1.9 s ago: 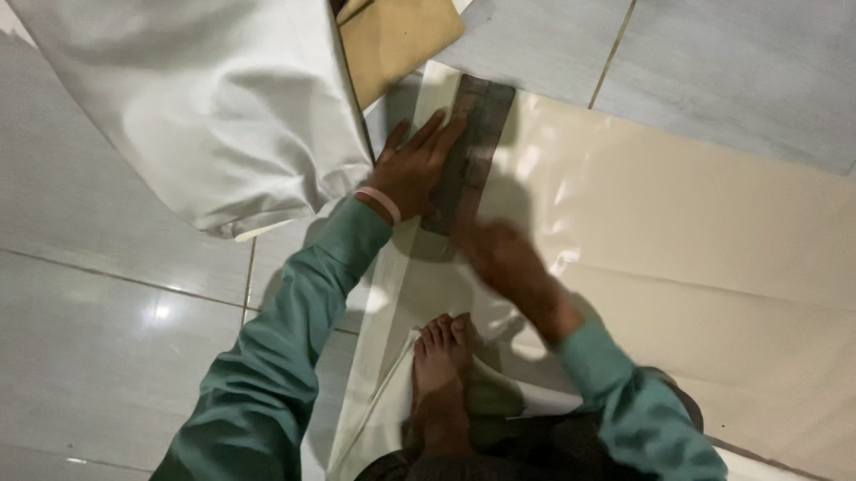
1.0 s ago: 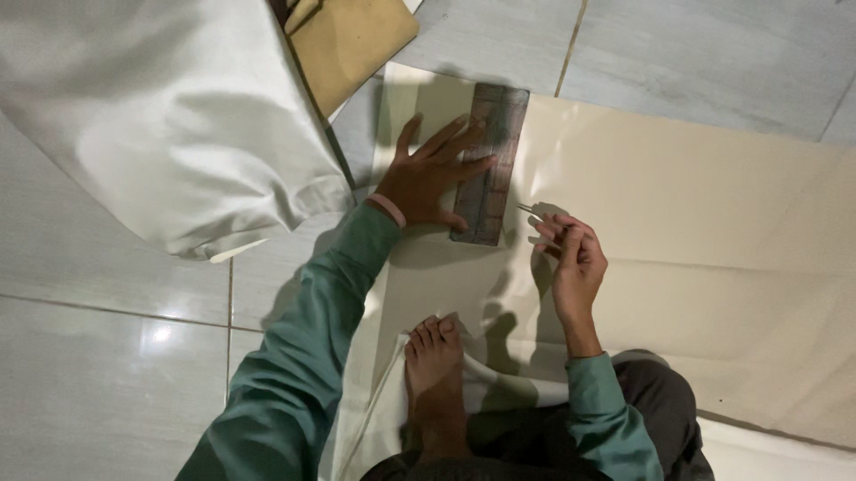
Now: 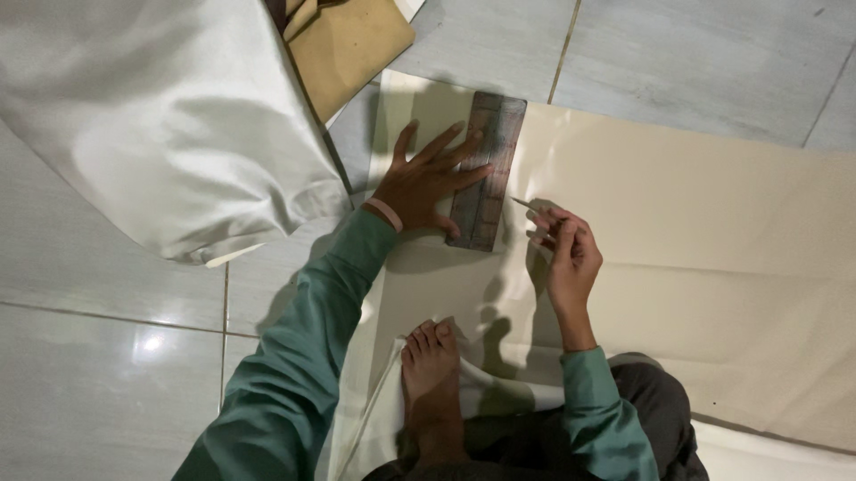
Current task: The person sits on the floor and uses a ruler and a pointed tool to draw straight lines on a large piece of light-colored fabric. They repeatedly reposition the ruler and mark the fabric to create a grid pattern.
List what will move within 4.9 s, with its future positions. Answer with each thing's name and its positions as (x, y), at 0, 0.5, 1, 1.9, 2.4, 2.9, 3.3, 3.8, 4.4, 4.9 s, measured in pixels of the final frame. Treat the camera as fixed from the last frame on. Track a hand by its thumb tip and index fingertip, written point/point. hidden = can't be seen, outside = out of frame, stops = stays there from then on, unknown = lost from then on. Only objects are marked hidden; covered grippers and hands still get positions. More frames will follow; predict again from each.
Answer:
dark rectangular ruler: (487, 171) (485, 171) (486, 173) (487, 171) (487, 173) (489, 174) (490, 175) (534, 182) stops
thin pointed marking tool: (539, 211) (545, 172) (540, 114) (476, 258) (508, 252) (499, 178) (541, 201) (585, 224) (592, 229) (592, 228)
left hand: (451, 246)/(489, 169) (448, 248)/(487, 168) (450, 245)/(488, 168) (448, 246)/(490, 169) (449, 246)/(491, 167) (452, 238)/(484, 146) (456, 242)/(485, 145) (496, 256)/(534, 176) stops
right hand: (567, 224)/(551, 213) (570, 180)/(555, 168) (550, 126)/(544, 116) (490, 277)/(477, 252) (524, 262)/(514, 247) (529, 196)/(501, 182) (501, 227)/(482, 211) (609, 234)/(589, 219) (621, 239)/(598, 225) (619, 239)/(595, 223)

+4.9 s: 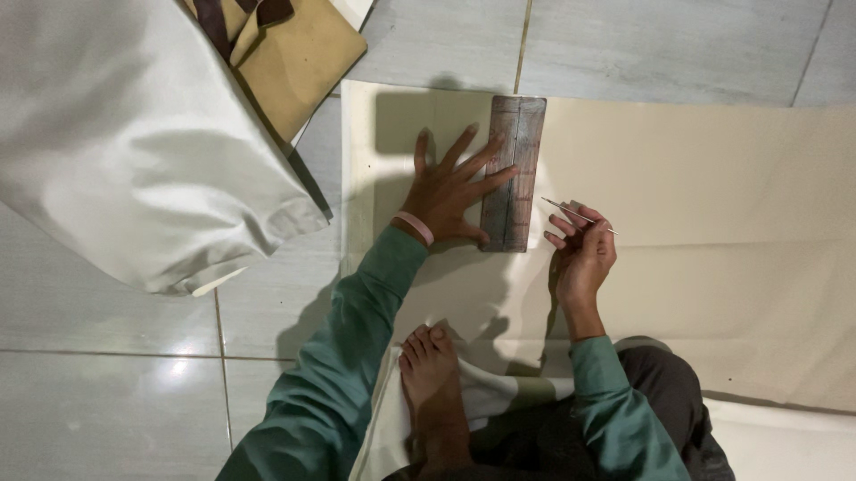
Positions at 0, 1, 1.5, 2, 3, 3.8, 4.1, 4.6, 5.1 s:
dark rectangular ruler: (514, 174) (514, 172) (512, 172) (512, 174) (518, 162) (523, 166) (517, 161) (465, 140) (579, 201)
thin pointed marking tool: (578, 214) (575, 214) (573, 215) (576, 180) (530, 266) (552, 135) (618, 176) (737, 251) hidden
left hand: (482, 254)/(516, 169) (484, 248)/(517, 168) (479, 251)/(516, 169) (479, 247)/(517, 164) (484, 195)/(535, 136) (495, 197)/(529, 122) (495, 200)/(536, 140) (490, 140)/(468, 108) (522, 224)/(516, 170)
right hand: (605, 221)/(581, 209) (603, 220)/(580, 208) (600, 221)/(577, 209) (597, 195)/(583, 179) (548, 272)/(536, 251) (569, 159)/(560, 142) (529, 247)/(514, 229) (750, 247)/(742, 243) (573, 277)/(600, 216)

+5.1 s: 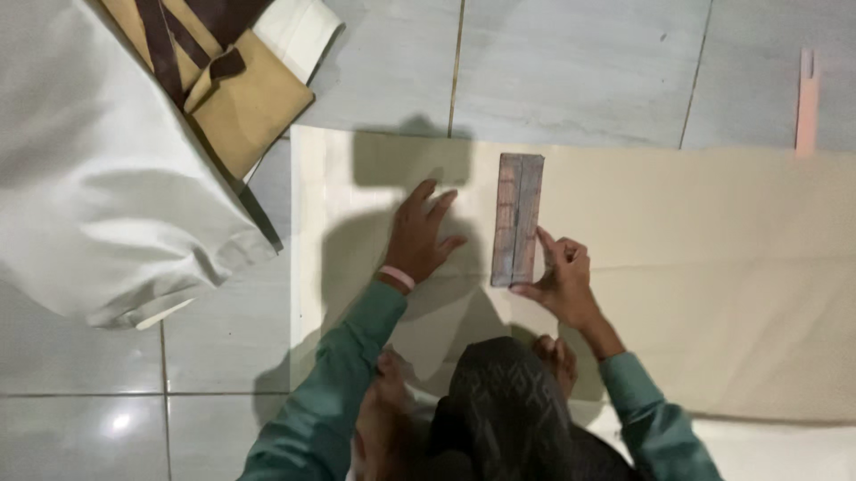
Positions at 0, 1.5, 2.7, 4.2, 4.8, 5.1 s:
dark rectangular ruler: (518, 220) (479, 207) (461, 207) (460, 199) (492, 203) (495, 203)
left hand: (465, 243)/(454, 194) (456, 269)/(458, 182) (436, 238)/(471, 187) (440, 264)/(450, 177) (470, 273)/(474, 187) (380, 219)/(406, 164)
right hand: (516, 292)/(538, 234) (473, 286)/(499, 226) (536, 180)/(525, 164) (482, 217)/(469, 197) (498, 265)/(521, 217) (487, 275)/(520, 216)

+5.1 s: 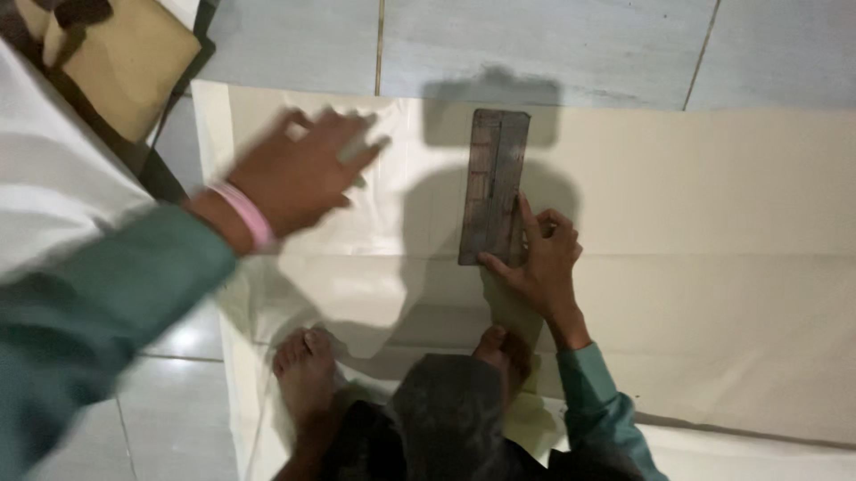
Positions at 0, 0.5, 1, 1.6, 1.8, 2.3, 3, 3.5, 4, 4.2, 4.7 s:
dark rectangular ruler: (494, 188) (491, 186) (488, 185) (487, 185) (487, 185) (485, 187) (489, 184) (494, 185) (492, 188) (486, 186) (535, 186)
thin pointed marking tool: hidden hidden hidden hidden hidden hidden hidden (473, 266) (528, 251) (550, 244) (603, 229)
left hand: (358, 210)/(387, 148) (459, 251)/(458, 168) (459, 255)/(464, 171) (459, 258)/(464, 171) (460, 260)/(464, 172) (458, 256)/(460, 187) (464, 254)/(501, 180) (465, 258)/(496, 167) (460, 263)/(480, 168) (455, 263)/(475, 171) (503, 268)/(529, 188)
right hand: (482, 267)/(521, 204) (480, 266)/(517, 204) (478, 261)/(513, 201) (476, 262)/(514, 200) (476, 261)/(514, 200) (535, 219)/(555, 191) (540, 188)/(527, 164) (499, 297)/(488, 271) (523, 194)/(516, 169) (493, 263)/(482, 240) (631, 240)/(605, 222)

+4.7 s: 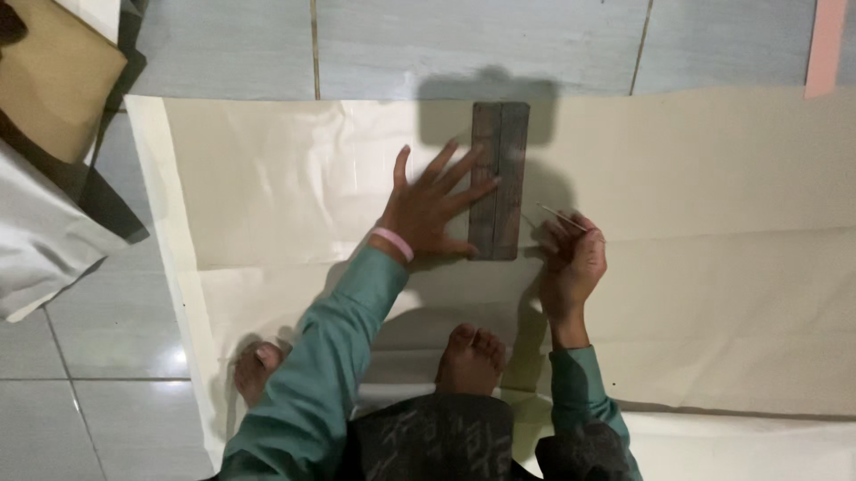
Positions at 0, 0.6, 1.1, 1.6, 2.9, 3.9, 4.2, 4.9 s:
dark rectangular ruler: (498, 180) (497, 177) (497, 178) (492, 177) (493, 172) (546, 167) stops
thin pointed marking tool: (568, 220) (568, 216) (557, 169) (534, 105) (540, 235) (597, 230) stops
left hand: (471, 265)/(491, 182) (470, 261)/(495, 178) (469, 263)/(495, 181) (467, 260)/(493, 177) (466, 257)/(488, 165) (519, 252)/(548, 173) stops
right hand: (595, 230)/(571, 213) (596, 226)/(573, 211) (582, 191)/(574, 169) (558, 125)/(548, 106) (555, 240)/(546, 231) (624, 242)/(605, 227) (628, 235)/(607, 222) (621, 232)/(601, 219)

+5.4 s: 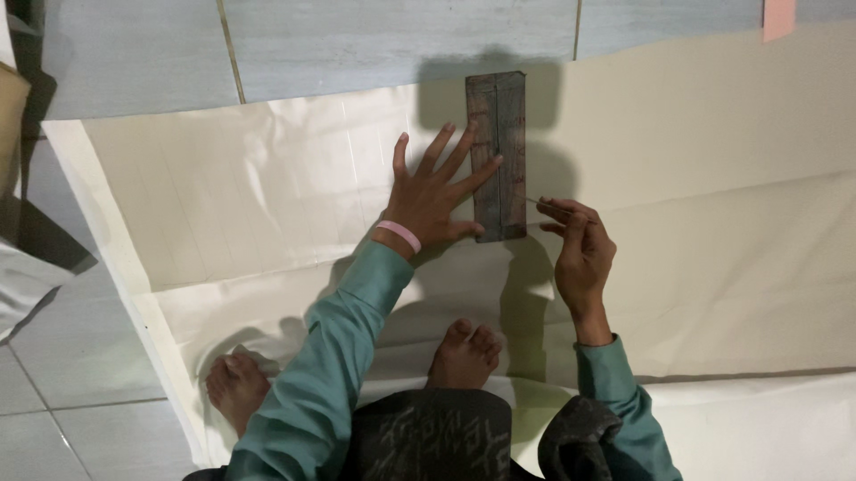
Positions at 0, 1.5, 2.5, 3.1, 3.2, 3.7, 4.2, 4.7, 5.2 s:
dark rectangular ruler: hidden (502, 152) (504, 156) (506, 159) (505, 154) (565, 162) (538, 186) (526, 178) (531, 164)
thin pointed marking tool: (555, 207) hidden (506, 256) (557, 248) (566, 246) (614, 238) hidden hidden hidden
right hand: (576, 213)/(557, 202) (549, 191)/(542, 175) (537, 282)/(524, 260) (546, 171)/(535, 143) (536, 197)/(517, 170) (627, 234)/(619, 232) (566, 267)/(586, 219) (526, 247)/(553, 182) (529, 238)/(558, 172)

